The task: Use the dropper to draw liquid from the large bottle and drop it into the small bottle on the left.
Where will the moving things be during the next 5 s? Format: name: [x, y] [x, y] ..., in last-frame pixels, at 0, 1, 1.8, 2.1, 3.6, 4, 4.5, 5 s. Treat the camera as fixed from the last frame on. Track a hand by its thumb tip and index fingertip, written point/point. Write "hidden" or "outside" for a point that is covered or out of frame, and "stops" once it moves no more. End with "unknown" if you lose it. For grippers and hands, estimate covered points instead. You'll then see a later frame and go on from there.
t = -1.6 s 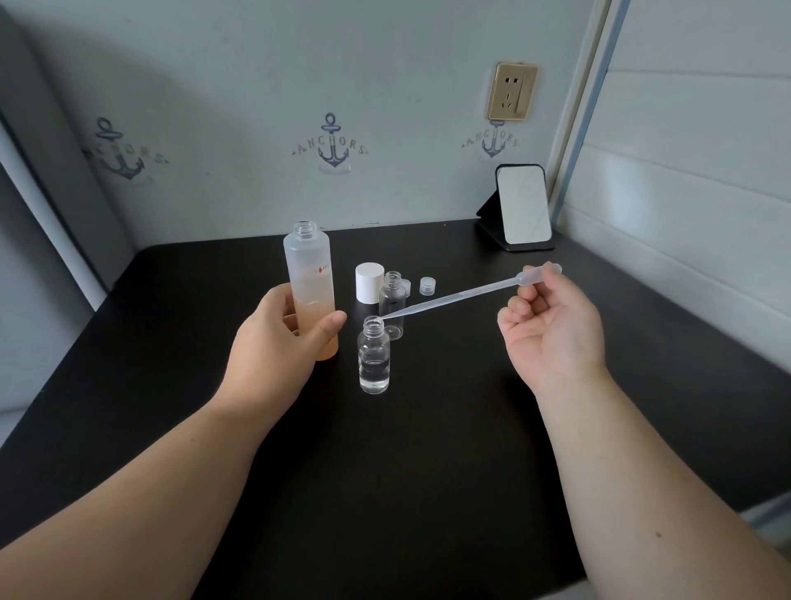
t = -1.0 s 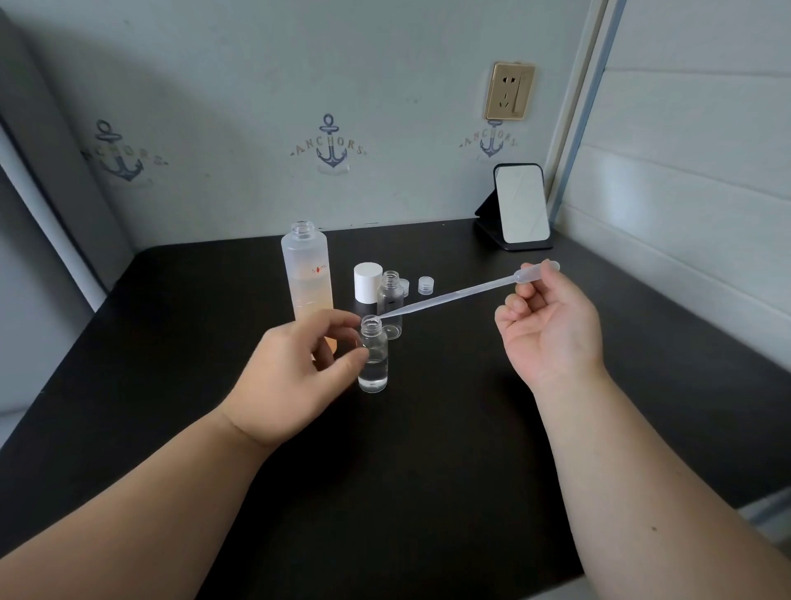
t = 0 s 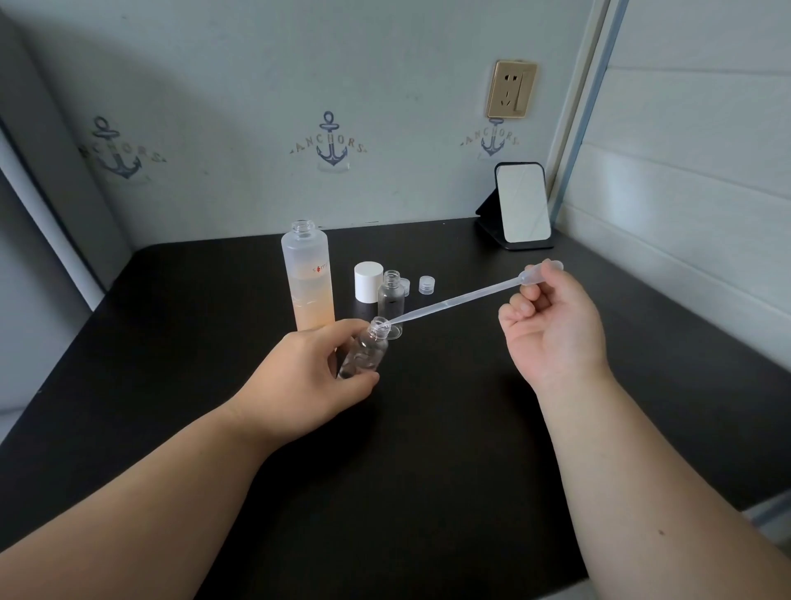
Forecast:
plastic dropper: [480, 293] [478, 288] [474, 277] [471, 277] [464, 276] [429, 292] [440, 288] [478, 274]
large frosted orange bottle: [310, 289] [310, 289] [310, 289] [310, 290] [341, 307] [344, 312] [346, 313] [340, 306]
left hand: [373, 375]/[380, 342] [382, 377]/[383, 344] [302, 304]/[277, 278] [336, 314]/[303, 279] [328, 334]/[321, 287] [330, 335]/[328, 288] [330, 338]/[328, 291] [328, 334]/[321, 287]
right hand: [528, 268]/[536, 280] [539, 265]/[533, 273] [534, 269]/[527, 275] [531, 268]/[526, 274] [518, 265]/[516, 267] [483, 276]/[469, 277] [497, 267]/[481, 270] [544, 255]/[525, 266]

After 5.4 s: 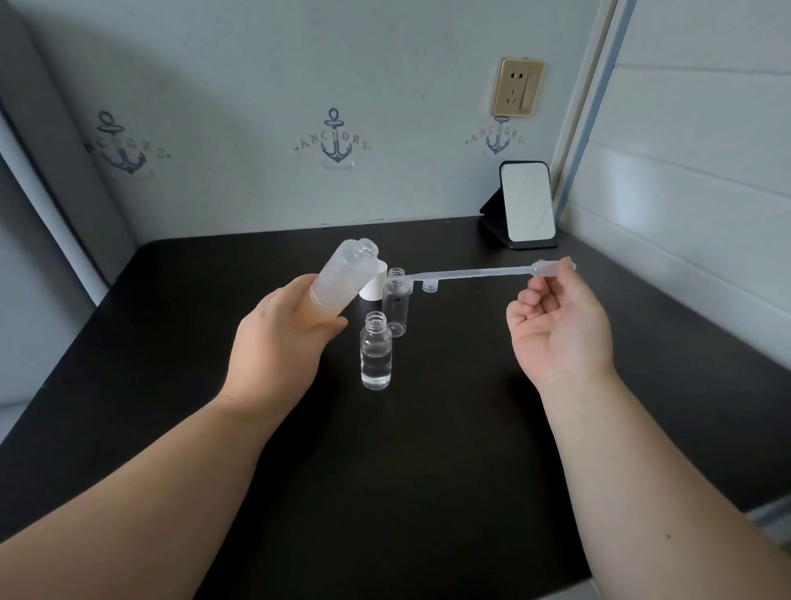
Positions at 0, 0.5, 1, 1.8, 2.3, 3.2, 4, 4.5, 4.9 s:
plastic dropper: [487, 272] [478, 287] [477, 287] [480, 285] [484, 289] [484, 288] [479, 271] [473, 267] [474, 253]
large frosted orange bottle: [335, 287] [320, 289] [320, 288] [320, 288] [320, 288] [320, 288] [320, 288] [319, 288] [336, 287]
left hand: [336, 316]/[330, 287] [341, 313]/[314, 281] [293, 305]/[287, 272] [387, 367]/[384, 341] [375, 372]/[381, 358] [381, 369]/[381, 351] [306, 288]/[323, 311] [345, 314]/[319, 282] [349, 320]/[339, 289]
right hand: [552, 260]/[534, 268] [542, 259]/[528, 269] [538, 261]/[526, 273] [544, 256]/[531, 271] [535, 262]/[537, 273] [543, 262]/[540, 272] [542, 265]/[532, 272] [536, 262]/[524, 269] [542, 257]/[529, 262]

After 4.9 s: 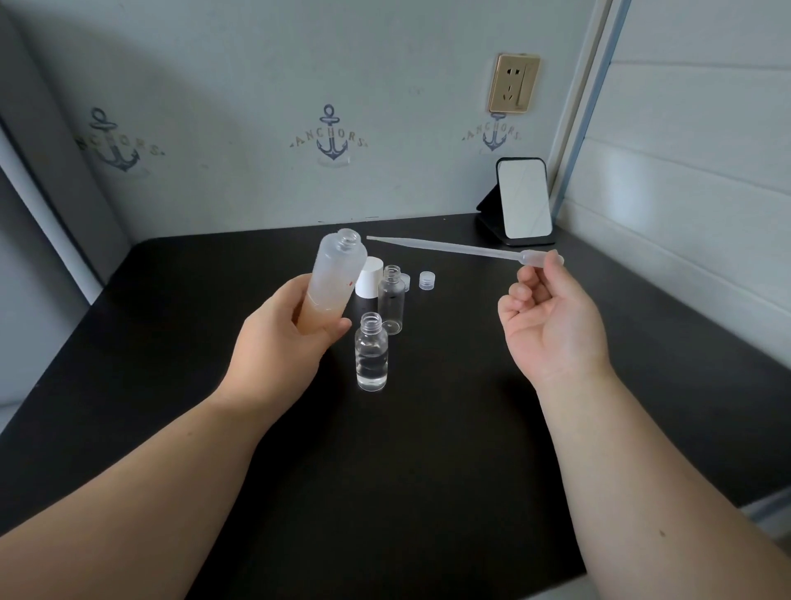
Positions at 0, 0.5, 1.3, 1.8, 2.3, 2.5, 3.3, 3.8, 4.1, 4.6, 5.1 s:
plastic dropper: [470, 250] [473, 259] [441, 286] [435, 286] [472, 272] [484, 268] [473, 288] [473, 287] stops
large frosted orange bottle: [331, 285] [337, 289] [347, 309] [348, 310] [341, 304] [337, 296] [314, 287] stops
left hand: [345, 318]/[334, 287] [334, 321]/[330, 280] [334, 334]/[331, 287] [334, 334]/[332, 287] [330, 333]/[323, 284] [330, 323]/[324, 281] [344, 312]/[309, 281] [297, 313]/[296, 288] [374, 350]/[371, 331] [384, 372]/[379, 350] [383, 376]/[380, 350]
right hand: [538, 254]/[525, 259] [538, 256]/[525, 262] [495, 266]/[480, 269] [491, 265]/[474, 266] [536, 254]/[520, 261] [549, 258]/[533, 266] [532, 261]/[526, 272] [533, 261]/[525, 273] [536, 260]/[526, 272] [538, 257]/[530, 271] [534, 256]/[532, 270]

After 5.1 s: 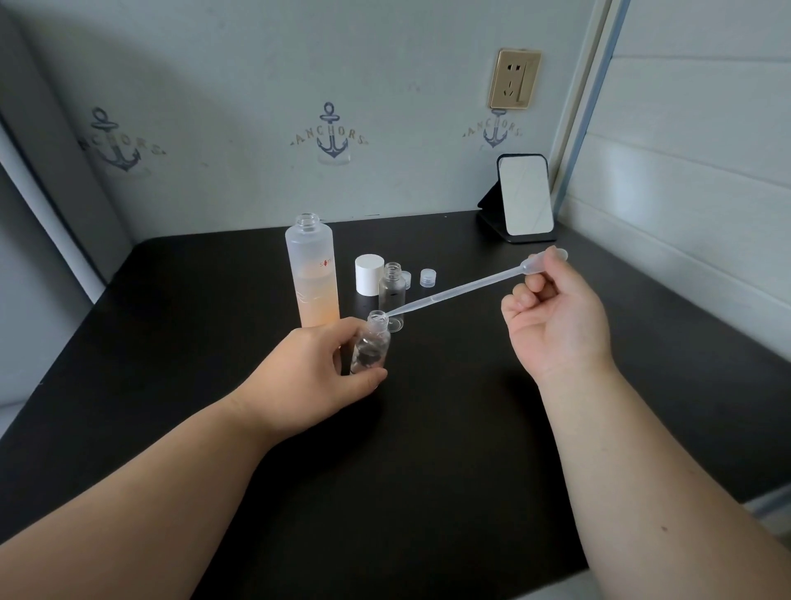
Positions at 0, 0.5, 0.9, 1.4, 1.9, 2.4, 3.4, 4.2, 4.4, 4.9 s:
plastic dropper: [480, 283] [479, 284] [478, 284] [470, 285] [474, 279] [470, 269] [476, 252] [430, 285] [417, 292] [450, 273]
large frosted orange bottle: [315, 283] [315, 283] [315, 283] [315, 283] [315, 283] [315, 285] [329, 283] [348, 306] [351, 308] [345, 303]
left hand: [384, 373]/[381, 347] [385, 374]/[379, 351] [385, 375]/[381, 351] [386, 374]/[379, 355] [382, 349]/[372, 339] [340, 306]/[304, 266] [331, 314]/[321, 270] [342, 330]/[336, 284] [345, 331]/[339, 284] [337, 329]/[330, 281]
right hand: [535, 251]/[533, 266] [531, 256]/[534, 266] [534, 253]/[530, 263] [526, 256]/[520, 264] [534, 257]/[524, 266] [532, 259]/[522, 266] [543, 250]/[527, 258] [484, 266]/[474, 268] [470, 273]/[456, 277] [509, 255]/[494, 260]

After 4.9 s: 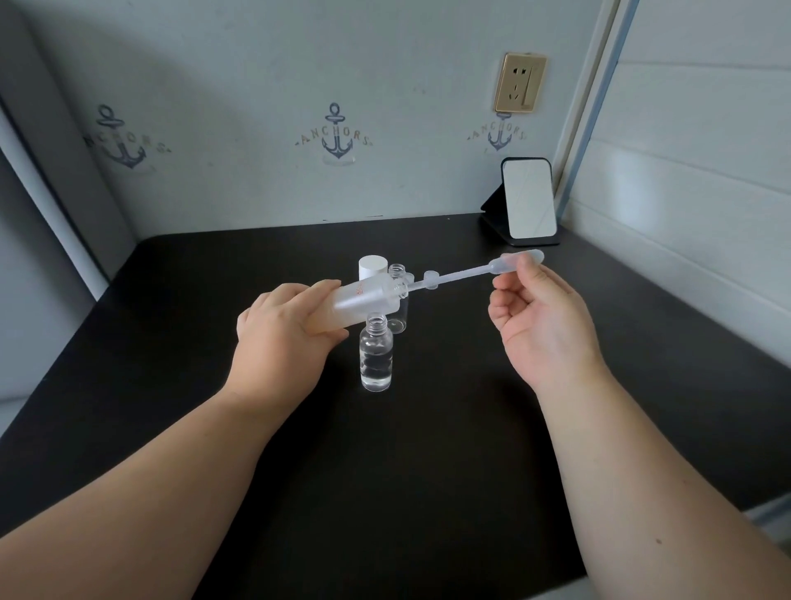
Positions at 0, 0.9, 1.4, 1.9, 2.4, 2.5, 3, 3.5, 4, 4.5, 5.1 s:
plastic dropper: [455, 276] [479, 281] [482, 284] [482, 284] [483, 285] [483, 285] [484, 282] [483, 283] [480, 285] [479, 290] [472, 286]
large frosted orange bottle: [349, 304] [315, 282] stops
left hand: [340, 330]/[334, 282] [338, 305]/[309, 275] [338, 304]/[303, 271] [287, 287]/[274, 257] [397, 381]/[387, 348] [393, 379]/[384, 354] [386, 373]/[381, 353] [384, 373]/[380, 356] [383, 372]/[383, 349] [384, 375]/[383, 356] [384, 375]/[377, 358]
right hand: [514, 259]/[499, 263] [544, 257]/[539, 268] [543, 256]/[535, 269] [541, 256]/[536, 271] [542, 255]/[535, 268] [541, 255]/[534, 268] [541, 253]/[536, 263] [538, 255]/[534, 263] [538, 255]/[532, 265] [538, 257]/[514, 276] [531, 262]/[513, 274]

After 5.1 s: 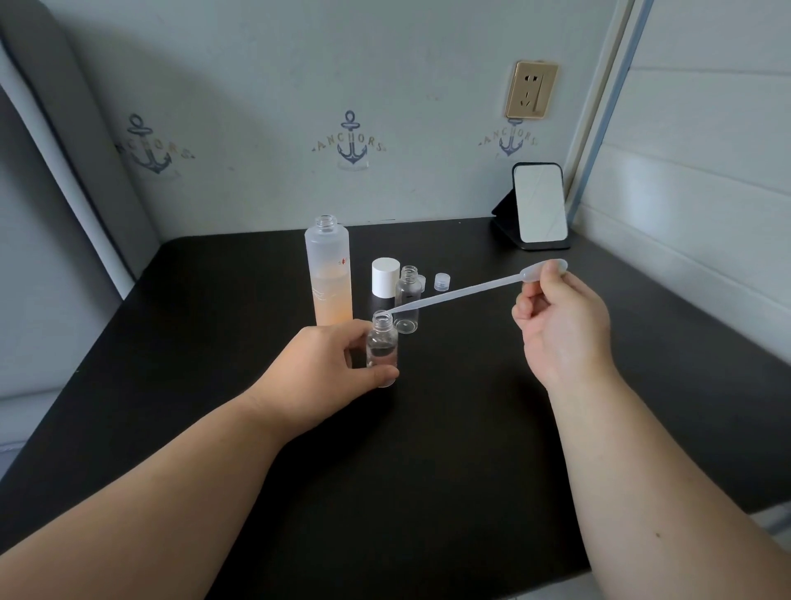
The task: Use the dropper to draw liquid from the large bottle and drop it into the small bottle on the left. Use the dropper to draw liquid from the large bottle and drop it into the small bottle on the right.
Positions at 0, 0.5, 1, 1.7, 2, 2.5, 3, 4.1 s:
plastic dropper: [482, 287] [485, 264] [492, 256] [497, 253] [496, 253] [492, 257] [484, 258] [476, 269]
small clear bottle with liquid: [382, 349] [397, 345] [444, 322] [462, 300] stops
small empty clear bottle: [407, 299] [407, 299] [407, 299] [407, 299] [407, 299] [405, 297] [396, 328] [397, 352]
left hand: [396, 372]/[389, 355] [413, 367]/[399, 352] [457, 335]/[435, 332] [475, 313]/[445, 297] [445, 312]/[420, 326] [422, 315]/[387, 302] [415, 353]/[391, 332] [329, 289]/[306, 268]
right hand: [540, 265]/[522, 276] [548, 268]/[534, 271] [553, 266]/[542, 270] [555, 270]/[541, 271] [553, 270]/[536, 272] [553, 269]/[537, 271] [546, 267]/[532, 270] [533, 269]/[524, 275]

